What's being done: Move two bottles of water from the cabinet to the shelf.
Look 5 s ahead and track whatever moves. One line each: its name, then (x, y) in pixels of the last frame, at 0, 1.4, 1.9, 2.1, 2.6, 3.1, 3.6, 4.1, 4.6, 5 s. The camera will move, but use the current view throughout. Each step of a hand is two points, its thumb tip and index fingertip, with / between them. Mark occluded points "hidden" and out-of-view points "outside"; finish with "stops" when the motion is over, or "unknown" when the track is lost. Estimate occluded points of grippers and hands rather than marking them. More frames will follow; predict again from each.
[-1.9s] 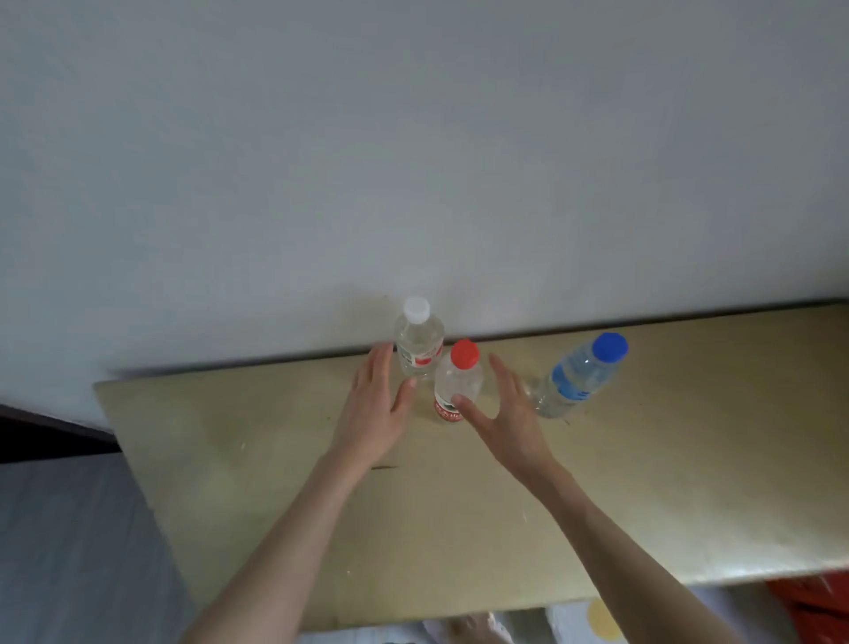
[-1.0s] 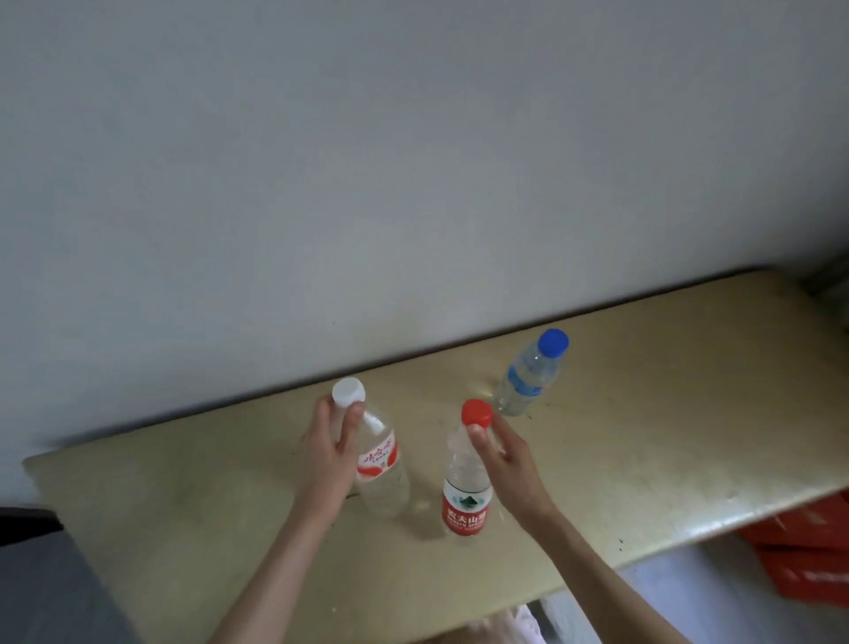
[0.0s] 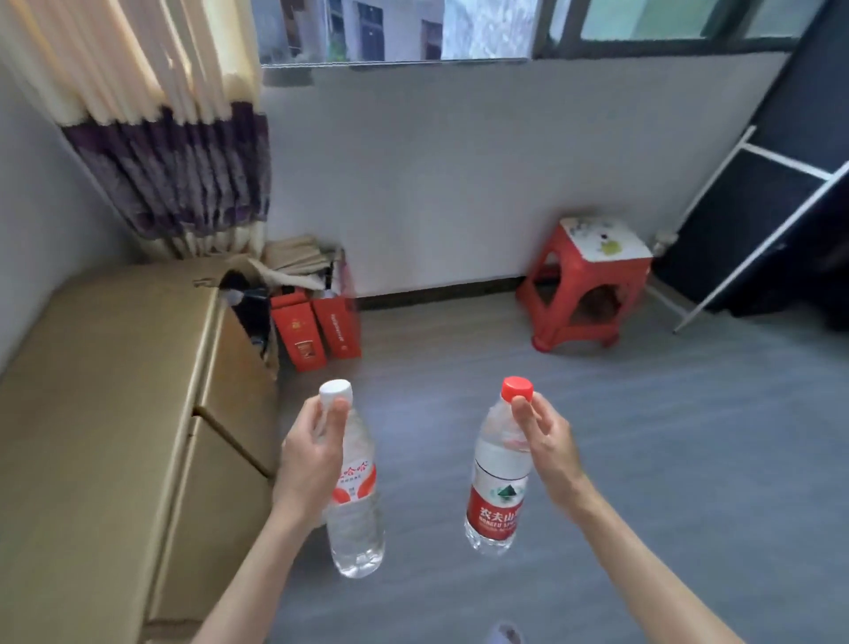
white-capped water bottle: (352, 481) outside outside outside outside outside outside outside outside outside
red-capped water bottle: (500, 471) outside outside outside outside outside outside outside outside outside
left hand: (343, 402)/(344, 423) outside outside outside outside outside outside outside outside outside
right hand: (511, 401)/(498, 401) outside outside outside outside outside outside outside outside outside

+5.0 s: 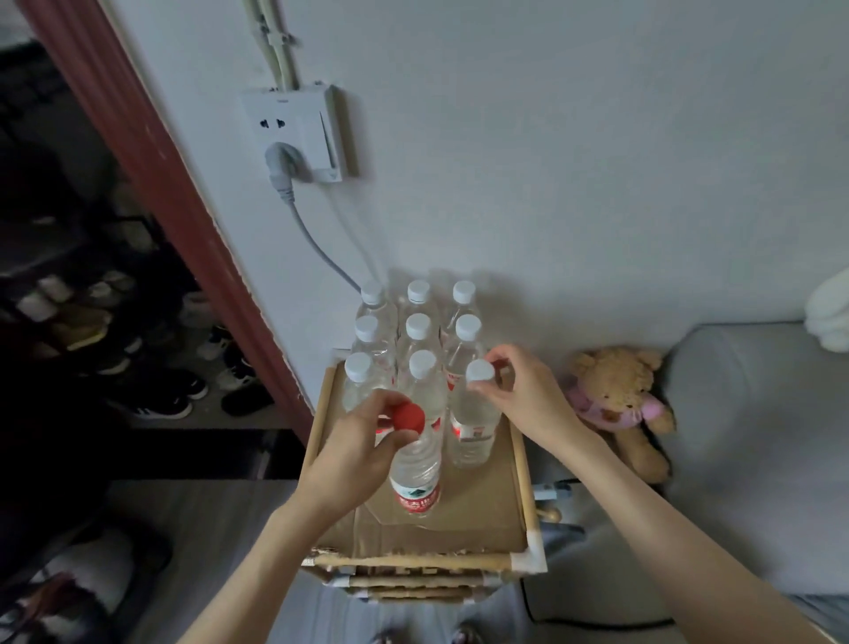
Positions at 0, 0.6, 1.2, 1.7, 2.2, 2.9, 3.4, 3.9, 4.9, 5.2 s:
red-capped water bottle: (415, 466) (367, 465) (350, 462) (354, 466) (369, 465) (362, 457) (365, 456) (363, 453) (367, 457) (368, 446)
left hand: (413, 427)/(415, 406) (360, 432)/(366, 391) (349, 417)/(337, 388) (338, 429)/(350, 388) (365, 439)/(347, 395) (362, 437)/(356, 402) (359, 433)/(358, 399) (386, 490)/(344, 430) (380, 493)/(347, 460) (350, 564)/(312, 511)
right hand: (467, 382)/(481, 357) (468, 399)/(460, 368) (473, 383)/(477, 357) (469, 389)/(471, 354) (470, 383)/(466, 351) (462, 407)/(482, 363) (457, 420)/(471, 382) (457, 444)/(480, 404) (456, 455)/(486, 418) (465, 505)/(480, 451)

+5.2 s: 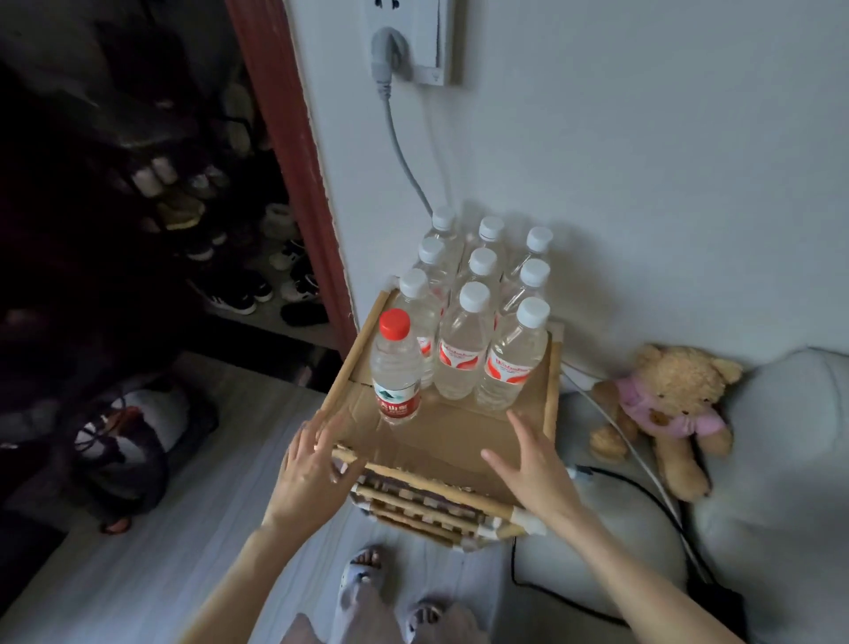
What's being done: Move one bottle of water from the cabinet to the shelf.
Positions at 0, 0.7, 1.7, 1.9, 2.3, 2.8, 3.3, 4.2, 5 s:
left hand: (362, 464)/(339, 409) outside unknown
right hand: (481, 448)/(510, 404) outside unknown

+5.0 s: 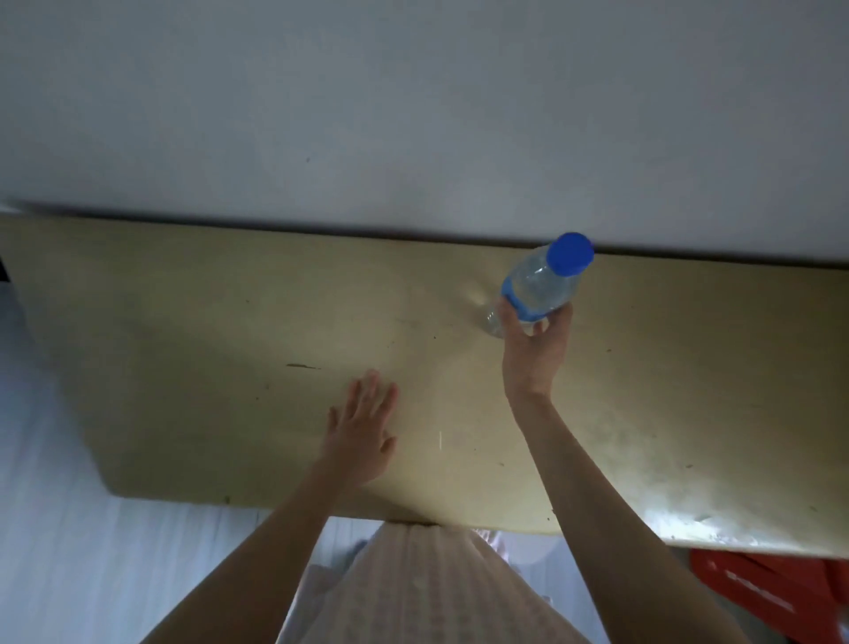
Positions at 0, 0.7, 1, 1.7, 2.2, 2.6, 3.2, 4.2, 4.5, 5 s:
blue-capped water bottle: (535, 287) (535, 451) outside hidden hidden hidden hidden hidden hidden hidden
left hand: (394, 434)/(391, 378) (385, 437)/(393, 386) (397, 491)/(437, 453) outside outside unknown
right hand: (501, 300)/(540, 282) (522, 447)/(536, 428) outside unknown

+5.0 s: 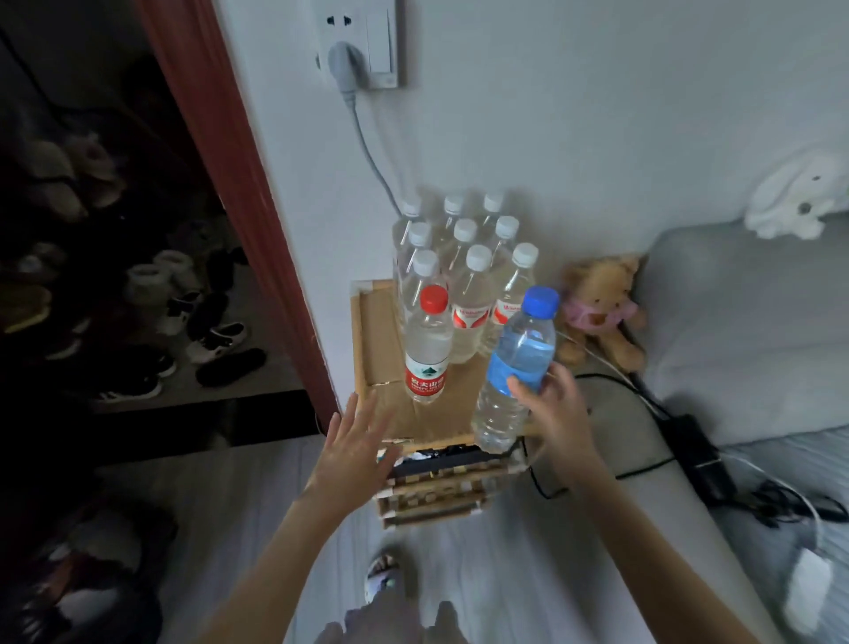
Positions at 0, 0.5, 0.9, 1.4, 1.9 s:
blue-capped water bottle: (516, 372) (491, 333) (487, 339) (480, 339) (480, 339)
left hand: (398, 442)/(392, 397) (402, 412)/(392, 386) (404, 413)/(394, 377) stops
right hand: (504, 383)/(522, 363) (475, 348)/(493, 317) (468, 364)/(489, 332) (462, 380)/(470, 347) (465, 386)/(476, 352)

